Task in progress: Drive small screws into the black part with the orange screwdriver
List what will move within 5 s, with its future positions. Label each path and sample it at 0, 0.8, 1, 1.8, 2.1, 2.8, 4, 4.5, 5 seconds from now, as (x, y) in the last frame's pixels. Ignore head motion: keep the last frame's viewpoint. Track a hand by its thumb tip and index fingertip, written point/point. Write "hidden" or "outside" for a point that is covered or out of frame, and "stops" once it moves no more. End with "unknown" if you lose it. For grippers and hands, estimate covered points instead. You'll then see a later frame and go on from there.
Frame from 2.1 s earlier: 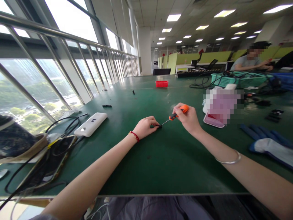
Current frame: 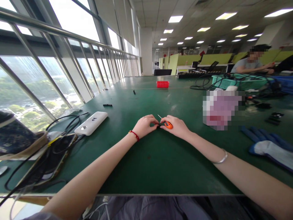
orange screwdriver: (167, 124) (175, 118) (173, 120) (176, 119) (175, 120) (174, 121) (174, 121) (178, 114) (181, 112)
black plastic part: (158, 126) (159, 127) (159, 127) (159, 127) (141, 115) (117, 119) (118, 119) (143, 121) (159, 127)
left hand: (157, 126)/(159, 126) (158, 128)/(157, 128) (158, 128)/(158, 127) (158, 129)/(158, 129) (141, 119)/(141, 119) (117, 116)/(115, 116) (118, 120)/(115, 119) (143, 122)/(142, 122) (161, 130)/(162, 129)
right hand: (161, 127)/(161, 124) (169, 120)/(168, 120) (167, 124)/(167, 122) (170, 120)/(169, 121) (170, 122)/(168, 123) (169, 123)/(168, 123) (169, 124)/(168, 124) (172, 113)/(173, 113) (178, 108)/(181, 112)

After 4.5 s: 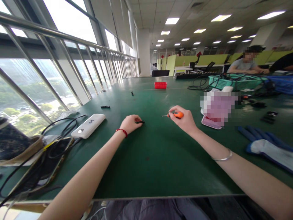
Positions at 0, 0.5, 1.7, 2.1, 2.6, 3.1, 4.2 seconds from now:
black plastic part: (141, 122) (158, 129) stops
left hand: (141, 124)/(141, 123) (159, 131)/(160, 130) (159, 130)/(159, 129) stops
right hand: (170, 115)/(170, 114) (175, 110)/(179, 113) (174, 113)/(178, 108) (174, 110)/(177, 110) (176, 110)/(177, 109) (175, 111)/(175, 107) (171, 116)/(173, 106)

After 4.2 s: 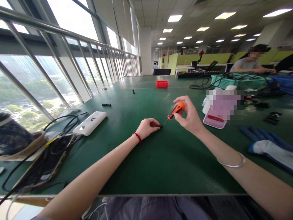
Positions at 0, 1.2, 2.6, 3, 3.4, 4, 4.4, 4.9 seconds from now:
orange screwdriver: (176, 111) (178, 114) (176, 119) (176, 119) (176, 118) (172, 119) (171, 119) (170, 124)
black plastic part: (159, 126) (159, 126) (157, 125) (157, 125) (157, 126) (156, 125) (151, 122) (151, 115)
left hand: (161, 129)/(160, 127) (160, 129)/(160, 127) (158, 128)/(159, 125) (159, 128)/(159, 126) (159, 128)/(158, 126) (158, 128)/(158, 126) (155, 124)/(155, 123) (151, 117)/(151, 118)
right hand: (173, 114)/(175, 105) (172, 113)/(173, 111) (170, 114)/(173, 109) (170, 115)/(173, 110) (170, 116)/(173, 111) (167, 123)/(168, 113) (166, 123)/(169, 113) (165, 127)/(166, 123)

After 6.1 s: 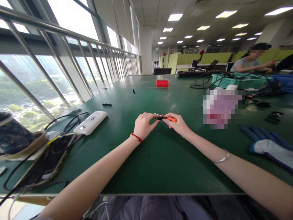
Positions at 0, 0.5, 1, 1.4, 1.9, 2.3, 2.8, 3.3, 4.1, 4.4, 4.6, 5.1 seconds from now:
black plastic part: (160, 118) (160, 118) (160, 118) (160, 119) (160, 122) stops
left hand: (159, 120)/(158, 118) (159, 119)/(158, 118) (158, 120)/(160, 118) (159, 122)/(160, 118) (159, 124)/(159, 124) (158, 124)/(158, 124) (158, 126)/(159, 125) (147, 127)/(148, 127) (159, 127)/(158, 127) (158, 126)/(159, 126) (158, 125)/(159, 126) (157, 123)/(160, 125)
right hand: (162, 120)/(163, 120) (162, 119)/(163, 119) (162, 120)/(163, 120) (162, 121)/(163, 121) (161, 125)/(161, 124) stops

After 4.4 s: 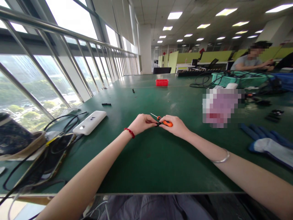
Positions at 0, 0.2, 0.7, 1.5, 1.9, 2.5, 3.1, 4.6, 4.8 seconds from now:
orange screwdriver: (165, 122) (165, 122) (166, 122) (168, 117) (164, 119) (166, 119) (165, 121) stops
black plastic part: (158, 123) (159, 123) (158, 122) (161, 118) (159, 120) (159, 120) (159, 120) (158, 123) (159, 123)
left hand: (157, 125)/(158, 125) (157, 125)/(158, 125) (156, 123)/(159, 124) (154, 118)/(155, 119) (158, 123)/(157, 123) (147, 127)/(147, 127) (149, 125)/(149, 126) (155, 124)/(155, 125) (156, 125)/(155, 126)
right hand: (160, 126)/(159, 124) (160, 125)/(160, 124) (160, 125)/(161, 123) (163, 120)/(163, 119) (160, 121)/(159, 121) (162, 122)/(161, 122) (161, 124)/(160, 124) (162, 126)/(162, 126) (162, 126)/(162, 126)

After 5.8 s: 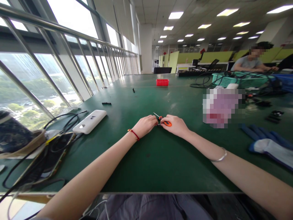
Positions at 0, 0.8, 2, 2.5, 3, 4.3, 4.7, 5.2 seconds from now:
orange screwdriver: (165, 122) (167, 119) (169, 114) (162, 120) (169, 116) (168, 117) (168, 118) (169, 115)
black plastic part: (159, 122) (159, 120) (160, 119) (156, 124) (154, 125) (110, 117) (111, 117) (127, 113)
left hand: (157, 124)/(156, 125) (156, 121)/(158, 123) (153, 118)/(153, 118) (149, 118)/(148, 118) (152, 121)/(152, 122) (110, 114)/(106, 114) (111, 116)/(108, 117) (127, 117)/(127, 115)
right hand: (162, 125)/(161, 125) (162, 121)/(161, 122) (165, 118)/(163, 115) (160, 125)/(158, 123) (166, 120)/(164, 119) (166, 121)/(164, 120) (166, 121)/(163, 121) (168, 119)/(163, 116)

